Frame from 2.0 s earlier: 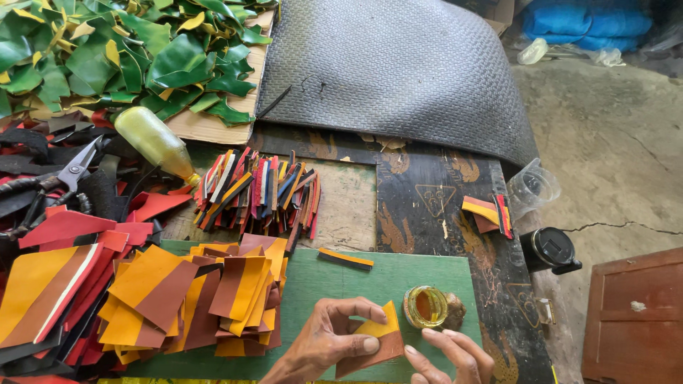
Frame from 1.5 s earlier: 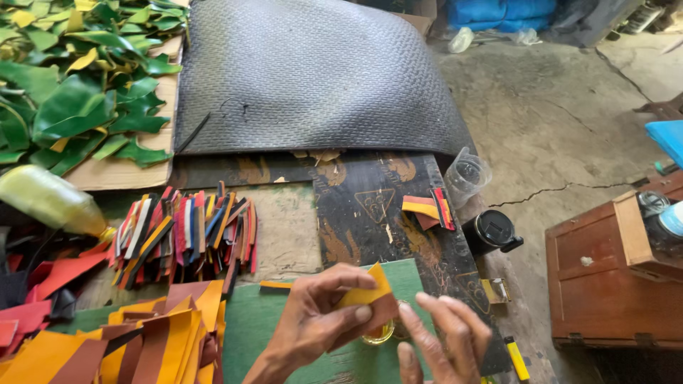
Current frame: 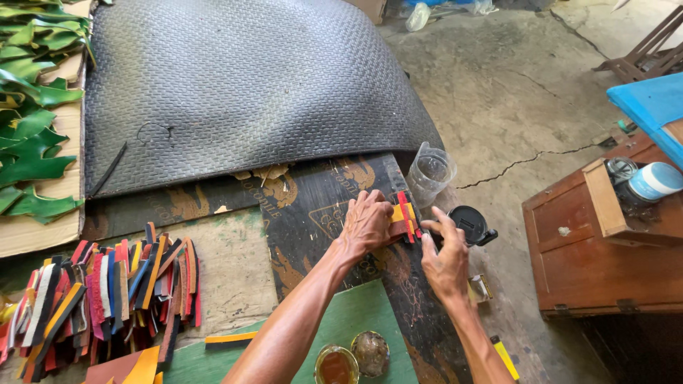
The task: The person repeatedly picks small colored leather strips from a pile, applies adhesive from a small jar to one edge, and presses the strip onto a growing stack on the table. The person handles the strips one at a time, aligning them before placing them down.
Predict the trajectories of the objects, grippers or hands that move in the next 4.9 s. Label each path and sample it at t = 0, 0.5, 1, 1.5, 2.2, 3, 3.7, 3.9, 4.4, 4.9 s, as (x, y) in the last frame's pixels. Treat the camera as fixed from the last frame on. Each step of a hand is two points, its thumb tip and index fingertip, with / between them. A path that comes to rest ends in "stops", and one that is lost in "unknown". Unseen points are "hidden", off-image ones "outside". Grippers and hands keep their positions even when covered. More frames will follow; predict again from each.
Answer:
yellow and brown leather piece: (399, 221) (399, 221) (401, 223) (406, 246) (373, 252) stops
small stack of leather pieces and strips: (409, 217) (409, 218) (409, 219) (420, 241) (396, 245) stops
left hand: (409, 233)/(391, 218) (407, 234)/(391, 220) (408, 237)/(390, 223) (404, 253)/(399, 241) (345, 220)/(363, 212) (105, 270)/(90, 274) (104, 258)/(105, 271) (126, 250)/(115, 266) (140, 254)/(145, 258) (118, 244)/(122, 248)
right hand: (427, 235)/(437, 208) (425, 233)/(441, 202) (421, 234)/(447, 204) (435, 256)/(453, 225) (379, 371)/(356, 360) (357, 353)/(353, 351) (368, 353)/(350, 352) (369, 353)/(350, 353) (370, 354)/(348, 354) (369, 356)/(346, 357)

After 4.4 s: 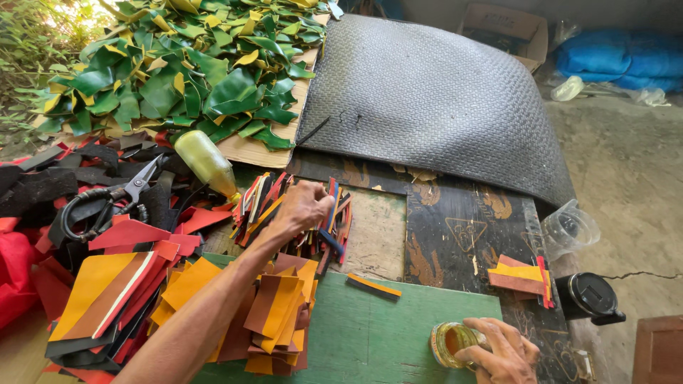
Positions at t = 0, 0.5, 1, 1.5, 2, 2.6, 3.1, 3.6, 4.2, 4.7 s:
yellow and red leather strip: hidden hidden hidden (359, 228) (357, 253) (389, 354) (409, 364) (406, 358) (404, 354) (403, 352)
blue and red leather strip: (333, 208) (345, 240) stops
left hand: (327, 202)/(325, 207) (312, 189)/(311, 194) (307, 214)/(305, 217) (346, 249)/(343, 233) (345, 271)/(355, 254) (391, 347)/(390, 326) outside/(406, 332) (405, 379)/(402, 325) (403, 370)/(398, 316) (403, 372)/(397, 313)
right hand: (482, 366)/(463, 356) (484, 367)/(464, 357) (477, 365)/(462, 355) (481, 367)/(464, 355) (482, 370)/(462, 353) (445, 363)/(453, 338) (422, 369)/(423, 329) outside/(414, 349) outside/(406, 368) outside/(418, 347)

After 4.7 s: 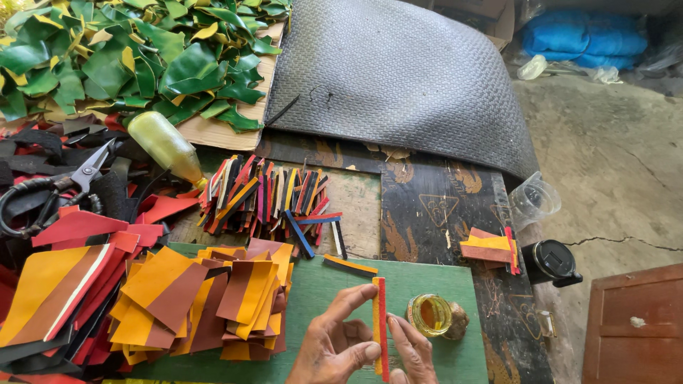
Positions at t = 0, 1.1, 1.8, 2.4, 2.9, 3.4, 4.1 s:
yellow and red leather strip: (380, 329) (397, 339) (455, 286) (512, 257) (518, 258) (515, 262) (507, 248)
left hand: (380, 348)/(374, 291) (395, 369)/(394, 306) (457, 314)/(454, 250) (509, 254)/(515, 236) (511, 254)/(515, 231) (499, 276)/(514, 246) (363, 174)/(362, 168)
right hand: (397, 363)/(394, 323) (419, 346)/(412, 300) (455, 363)/(466, 319) (568, 303)/(589, 279) (537, 280)/(556, 250) (557, 285)/(575, 251) (481, 341)/(485, 310)

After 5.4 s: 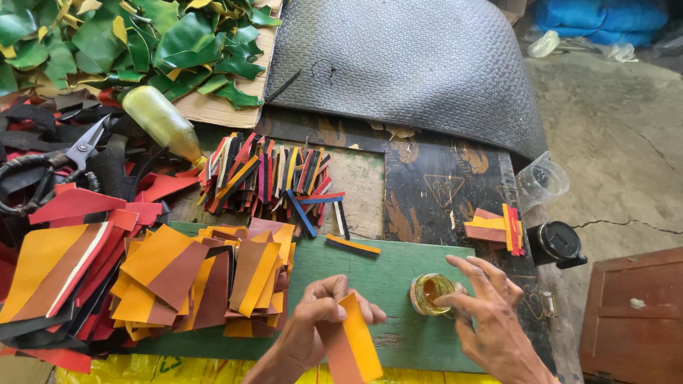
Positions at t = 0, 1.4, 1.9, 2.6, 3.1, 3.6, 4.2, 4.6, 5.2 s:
yellow and brown leather piece: (349, 339) (366, 346) (367, 345) (364, 339) (363, 336) (362, 335) (393, 323) (492, 231) (501, 241)
left hand: (338, 310)/(334, 305) (362, 353)/(373, 333) (363, 352)/(372, 333) (358, 344)/(367, 327) (354, 340)/(360, 321) (355, 340)/(362, 320) (378, 321)/(387, 310) (494, 227)/(501, 210) (506, 238)/(509, 221)
right hand: (460, 315)/(440, 306) (411, 348)/(395, 305) (406, 354)/(395, 313) (389, 353)/(390, 328) (407, 370)/(400, 334) (410, 373)/(392, 340) (492, 338)/(460, 308) (548, 312)/(566, 291) (546, 276)/(571, 252)

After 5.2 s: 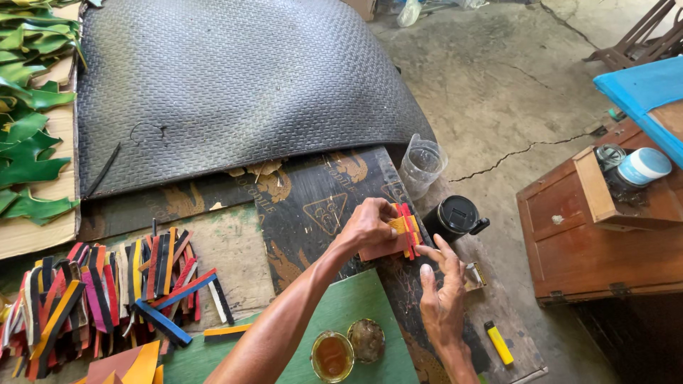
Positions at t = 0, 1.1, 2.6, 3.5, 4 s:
yellow and brown leather piece: (391, 238) (387, 236) (360, 244) stops
blue and red leather strip: (186, 290) (186, 290) (186, 290) (186, 290) (190, 274)
left hand: (394, 233)/(394, 213) (399, 245)/(386, 217) (200, 279)/(217, 278) (186, 266)/(189, 261) (184, 273)/(183, 274)
right hand: (424, 267)/(438, 234) (411, 261)/(418, 214) (355, 365)/(332, 364) (354, 363)/(331, 360) (357, 362)/(334, 359)

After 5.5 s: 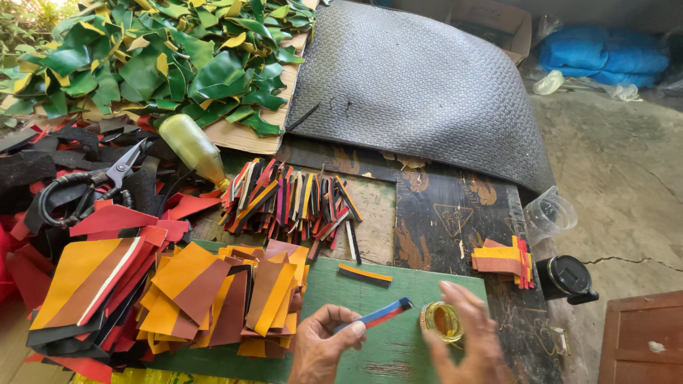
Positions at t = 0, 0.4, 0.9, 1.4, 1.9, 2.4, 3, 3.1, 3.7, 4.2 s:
blue and red leather strip: (376, 317) (387, 348) (368, 329) (385, 339) (389, 340) (383, 333) (376, 328) (377, 330) (385, 338) (402, 342)
blue and black leather strip: (404, 304) (404, 303) (368, 251) stops
left hand: (359, 325)/(355, 318) (362, 363)/(358, 354) (358, 342)/(364, 322) (377, 352)/(382, 324) (381, 355)/(387, 326) (375, 344)/(379, 316) (371, 340)/(372, 310) (371, 340)/(373, 310) (377, 349)/(383, 312) (391, 361)/(400, 322)
right hand: (435, 334)/(448, 286) (395, 305)/(425, 257) (399, 334)/(409, 304) (395, 352)/(403, 311) (403, 359)/(408, 315) (389, 371)/(390, 335) (442, 351)/(440, 333) (443, 348)/(443, 332) (436, 344)/(443, 326) (412, 358)/(421, 312)

